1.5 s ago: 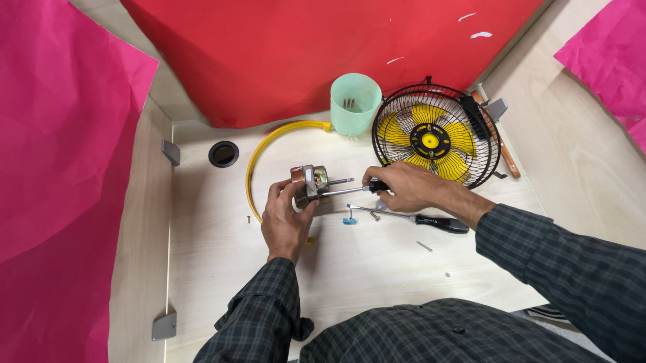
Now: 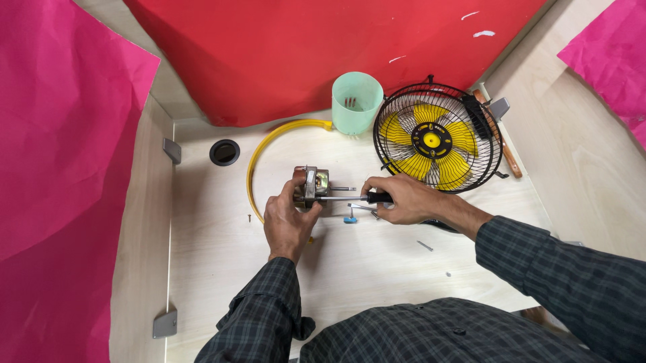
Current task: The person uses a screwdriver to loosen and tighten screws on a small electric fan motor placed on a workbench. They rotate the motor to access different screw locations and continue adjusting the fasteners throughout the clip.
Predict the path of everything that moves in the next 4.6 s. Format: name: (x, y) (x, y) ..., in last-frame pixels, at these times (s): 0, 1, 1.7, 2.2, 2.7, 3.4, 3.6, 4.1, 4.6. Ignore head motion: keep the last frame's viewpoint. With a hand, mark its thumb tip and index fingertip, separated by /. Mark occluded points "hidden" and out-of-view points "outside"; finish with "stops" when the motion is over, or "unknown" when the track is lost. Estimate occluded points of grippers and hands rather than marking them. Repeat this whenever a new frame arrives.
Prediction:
black-handled Phillips screwdriver: (371, 198) (372, 196) (372, 194) (382, 196) (366, 179) (349, 196) (349, 197) stops
left hand: (319, 208)/(305, 185) (320, 209)/(304, 185) (319, 208)/(304, 185) (320, 207)/(304, 197) stops
right hand: (379, 211)/(369, 196) (386, 202)/(375, 187) (386, 198)/(375, 182) (390, 209)/(389, 204) (354, 201)/(347, 194) (343, 212)/(326, 192) (345, 215)/(326, 193) (343, 221)/(320, 194) (343, 219)/(321, 194)

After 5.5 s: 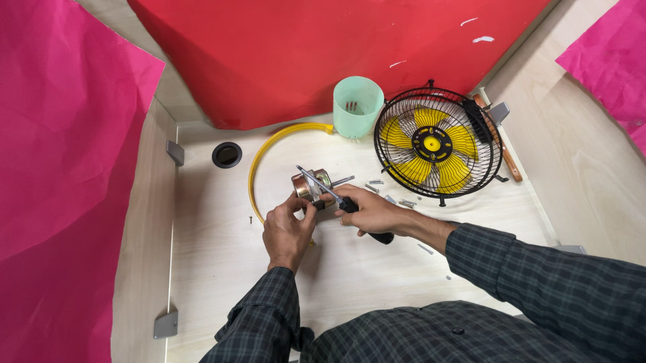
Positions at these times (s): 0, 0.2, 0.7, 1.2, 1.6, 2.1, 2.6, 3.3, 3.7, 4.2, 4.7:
black-handled Phillips screwdriver: (345, 204) (347, 203) (348, 200) (349, 199) (350, 199) (350, 199) (351, 199) (374, 189) (379, 197) (376, 196) (373, 202)
right hand: (343, 221)/(322, 198) (343, 220)/(323, 199) (340, 216)/(326, 201) (338, 214)/(326, 202) (340, 215)/(328, 201) (339, 215)/(327, 201) (339, 216)/(327, 201) (365, 203)/(361, 201) (369, 209)/(369, 206) (383, 205)/(372, 194) (378, 211)/(366, 199)

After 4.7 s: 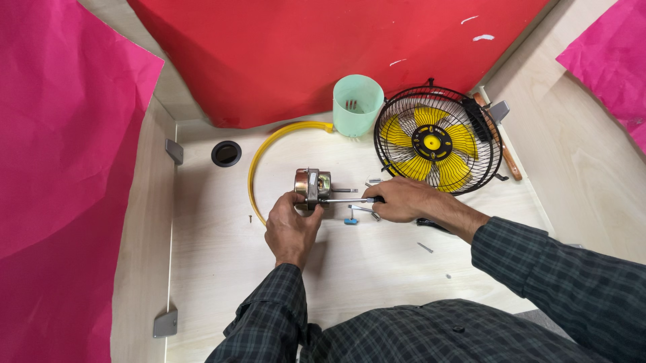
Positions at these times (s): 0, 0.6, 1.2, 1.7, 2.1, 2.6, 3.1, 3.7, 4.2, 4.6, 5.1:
left hand: (321, 210)/(302, 202) (310, 203)/(303, 202) (303, 202)/(298, 197) stops
right hand: (380, 208)/(367, 197) (383, 210)/(366, 197) (387, 205)/(380, 192) (386, 208)/(377, 197) (391, 214)/(380, 191) (377, 205)/(369, 199) (379, 214)/(374, 204) (377, 215)/(370, 202) (378, 204)/(370, 192) (374, 216)/(369, 203) (381, 217)/(370, 197)

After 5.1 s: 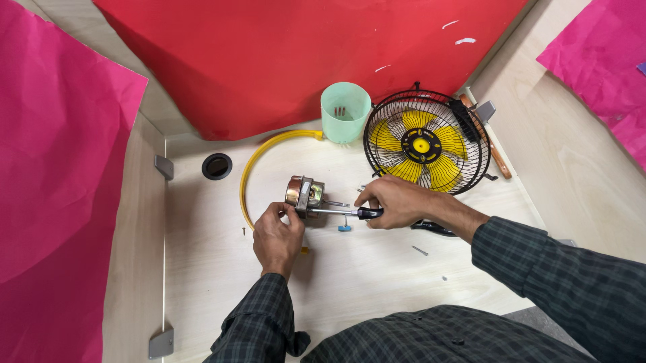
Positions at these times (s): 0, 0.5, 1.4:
black-handled Phillips screwdriver: (361, 213) (361, 208) (368, 192)
right hand: (373, 224)/(362, 204) (368, 218)/(358, 202) (349, 213)/(367, 212)

